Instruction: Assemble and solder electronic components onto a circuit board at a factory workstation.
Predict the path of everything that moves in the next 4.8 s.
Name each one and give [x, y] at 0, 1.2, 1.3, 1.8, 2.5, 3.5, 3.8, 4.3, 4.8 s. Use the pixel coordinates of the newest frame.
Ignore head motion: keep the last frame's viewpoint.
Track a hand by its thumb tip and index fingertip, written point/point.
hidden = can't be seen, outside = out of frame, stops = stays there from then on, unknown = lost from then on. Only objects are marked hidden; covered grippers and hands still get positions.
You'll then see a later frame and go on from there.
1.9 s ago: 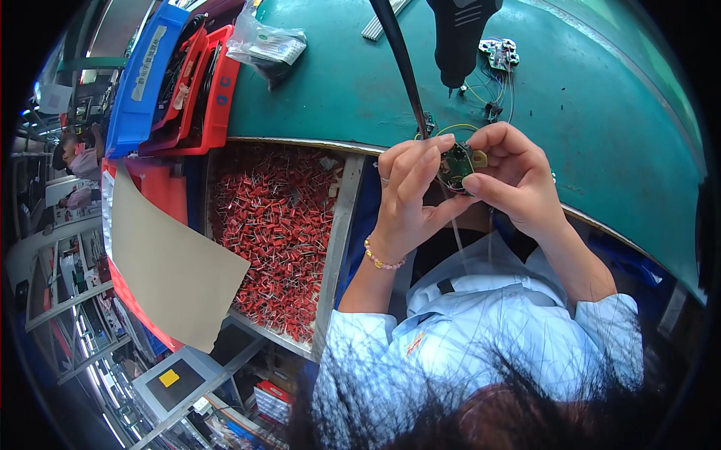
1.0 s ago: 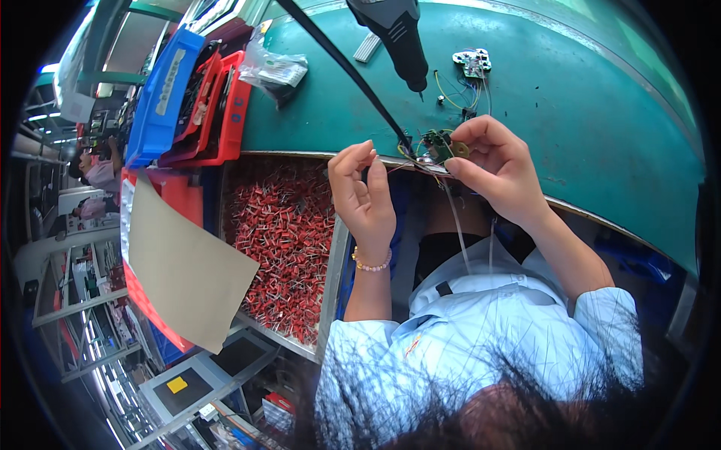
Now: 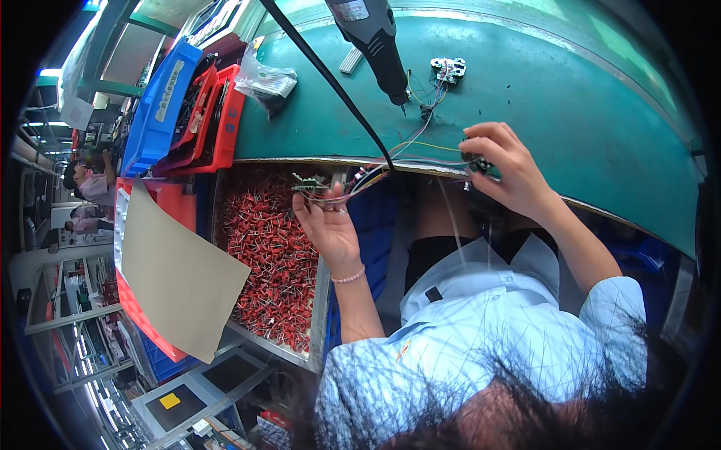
green circuit board assembly with wires: [311, 187] [334, 104] [342, 108] [245, 189] hidden hidden hidden hidden hidden
green circuit board assembly with wires: [448, 70] [425, 84] [391, 93] hidden hidden hidden hidden hidden hidden
left hand: [316, 207]/[298, 194] [326, 111]/[315, 107] [361, 125]/[330, 97] [242, 197]/[232, 181] [432, 141]/[438, 128] unknown
right hand: [477, 173]/[469, 149] [426, 97]/[419, 72] [392, 106]/[386, 83] [504, 255]/[489, 251] [495, 261]/[499, 256] [520, 438]/[516, 438] [591, 432]/[590, 432] [603, 431]/[603, 431] [652, 404]/[652, 402]

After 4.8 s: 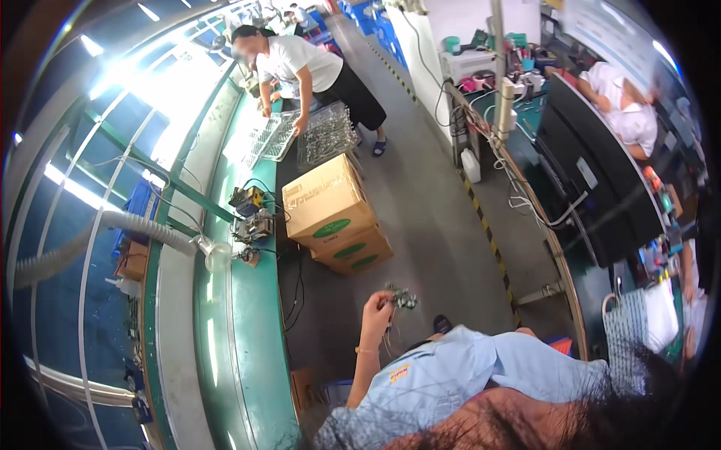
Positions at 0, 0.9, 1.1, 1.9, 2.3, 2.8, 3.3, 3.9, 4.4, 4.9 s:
green circuit board assembly with wires: [401, 298] [361, 120] [359, 84] [350, 51] [339, 37] [336, 29] [327, 34] [316, 38] [304, 40] [279, 40]
left hand: [392, 303]/[393, 296] [354, 123]/[354, 120] [353, 87]/[354, 85] [345, 52]/[345, 52] [335, 38]/[336, 38] [333, 30]/[333, 30] [325, 35]/[324, 36] [316, 38]/[315, 39] [304, 39]/[303, 40] [278, 41]/[277, 41]
right hand: [510, 334]/[508, 334] [410, 136]/[412, 140] [410, 126]/[412, 129] [372, 63]/[373, 63] [414, 59]/[415, 59] [396, 47]/[396, 47] [365, 30]/[364, 31] [357, 36]/[358, 36] [337, 42]/[338, 42] [333, 54]/[336, 54]

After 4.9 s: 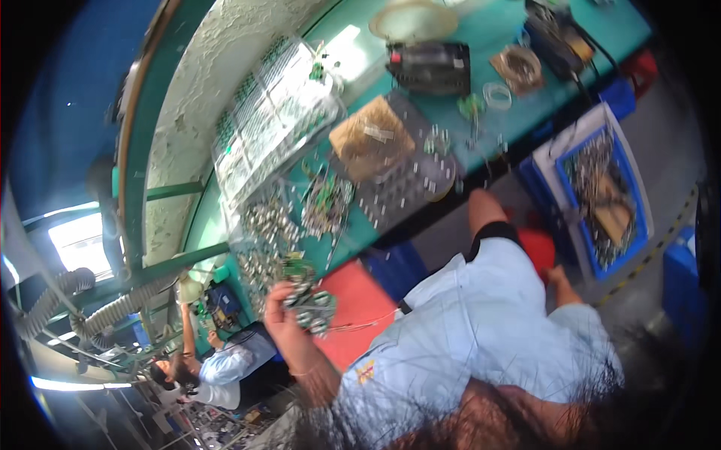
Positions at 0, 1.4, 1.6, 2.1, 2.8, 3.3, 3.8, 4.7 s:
green circuit board assembly with wires: [306, 299] [412, 259] [410, 247] [407, 240] [407, 199] [436, 202] [438, 255] [465, 247]
green circuit board assembly with wires: hidden hidden hidden hidden [396, 274] [412, 260] hidden hidden
left hand: [295, 297]/[290, 289] [410, 268]/[401, 262] [409, 257]/[399, 249] [411, 253]/[397, 241] [394, 269]/[384, 265] [405, 265]/[405, 256] [450, 270]/[452, 258] [464, 259]/[457, 252]
right hand: [542, 264]/[548, 264] [430, 260]/[413, 247] [428, 246]/[416, 234] [426, 240]/[415, 228] [424, 197]/[419, 192] [443, 217]/[434, 208] [451, 254]/[442, 248] [476, 248]/[467, 243]

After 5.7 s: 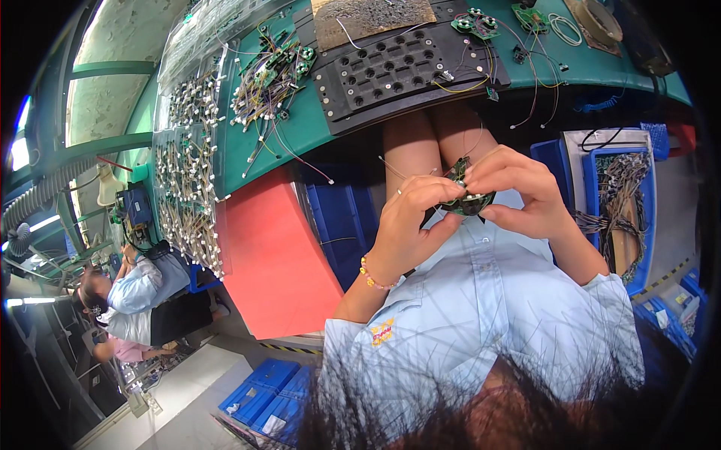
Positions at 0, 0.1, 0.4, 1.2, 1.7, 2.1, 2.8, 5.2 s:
green circuit board assembly with wires: [469, 200] [469, 201] [468, 203] [471, 210] [477, 213] [474, 211] [470, 206] [473, 192]
left hand: [458, 209]/[451, 195] [458, 209]/[451, 193] [461, 215]/[459, 195] [458, 217]/[463, 206] [463, 222]/[465, 218] [461, 224]/[468, 213] [464, 209]/[460, 185] [463, 201]/[463, 178]
right hand: [486, 207]/[474, 184] [486, 211]/[474, 191] [485, 212]/[475, 196] [486, 219]/[481, 203] [487, 198]/[486, 195] [484, 192]/[483, 192] [497, 178]/[492, 177] [526, 189]/[521, 135]

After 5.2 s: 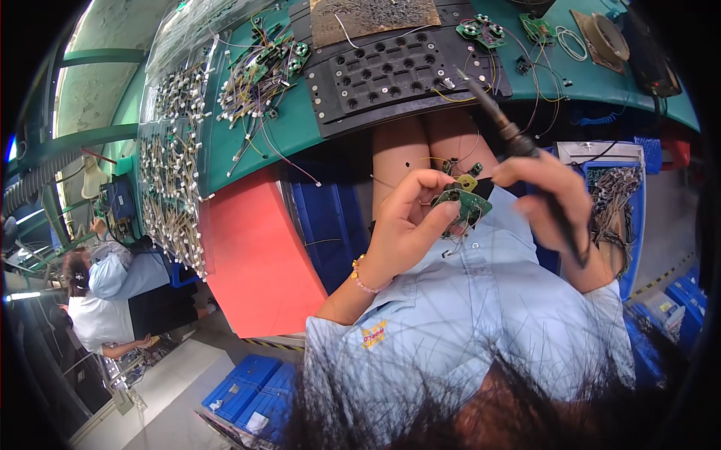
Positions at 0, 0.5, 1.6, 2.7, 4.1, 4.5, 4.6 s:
green circuit board assembly with wires: [463, 205] [463, 202] [450, 204] [466, 190] [475, 192] [467, 187] [466, 184]
black-handled soldering iron: [520, 146] [495, 154] [487, 146] [495, 129] [503, 151] [545, 187] [540, 216]
left hand: [452, 214]/[453, 190] [447, 219]/[451, 203] [443, 212]/[440, 189] [452, 207]/[449, 188] [459, 213]/[454, 191] [451, 202]/[449, 189] [450, 198]/[447, 187]
right hand: [518, 206]/[518, 152] [470, 214]/[480, 178] [468, 206]/[482, 161] [480, 177]/[483, 142] [486, 189]/[501, 148] [554, 237]/[551, 174] [554, 254]/[549, 201]

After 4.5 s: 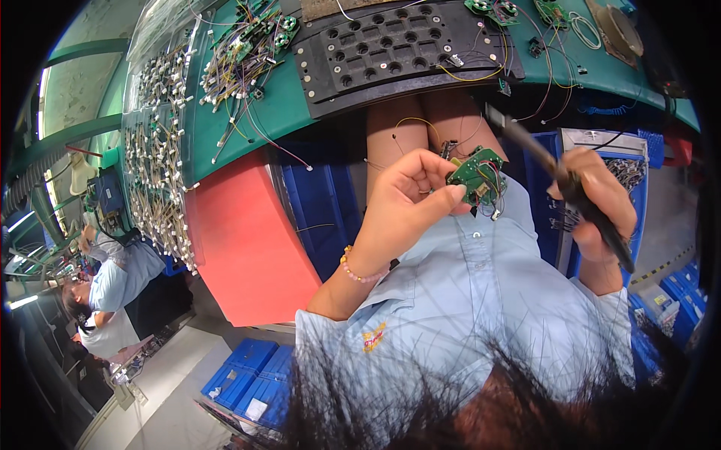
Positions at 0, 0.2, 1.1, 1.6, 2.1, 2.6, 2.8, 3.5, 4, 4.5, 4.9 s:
green circuit board assembly with wires: [477, 174] [476, 171] [477, 167] [476, 166] [477, 164] [477, 165] [477, 166] [490, 186] [493, 190] [490, 194] [491, 196]
black-handled soldering iron: [567, 183] [557, 214] [546, 211] [540, 209] [536, 214] [536, 214] [536, 215] [518, 137] [530, 147] [526, 145] [524, 144]
left hand: [459, 189]/[457, 175] [458, 186]/[455, 173] [460, 183]/[459, 172] [462, 183]/[456, 166] [462, 178]/[457, 162] [462, 178]/[458, 162] [459, 179]/[458, 163] [467, 204]/[473, 188] [468, 213]/[472, 195] [473, 219]/[466, 201] [471, 221]/[462, 202]
right hand: [572, 238]/[574, 170] [568, 256]/[569, 199] unknown

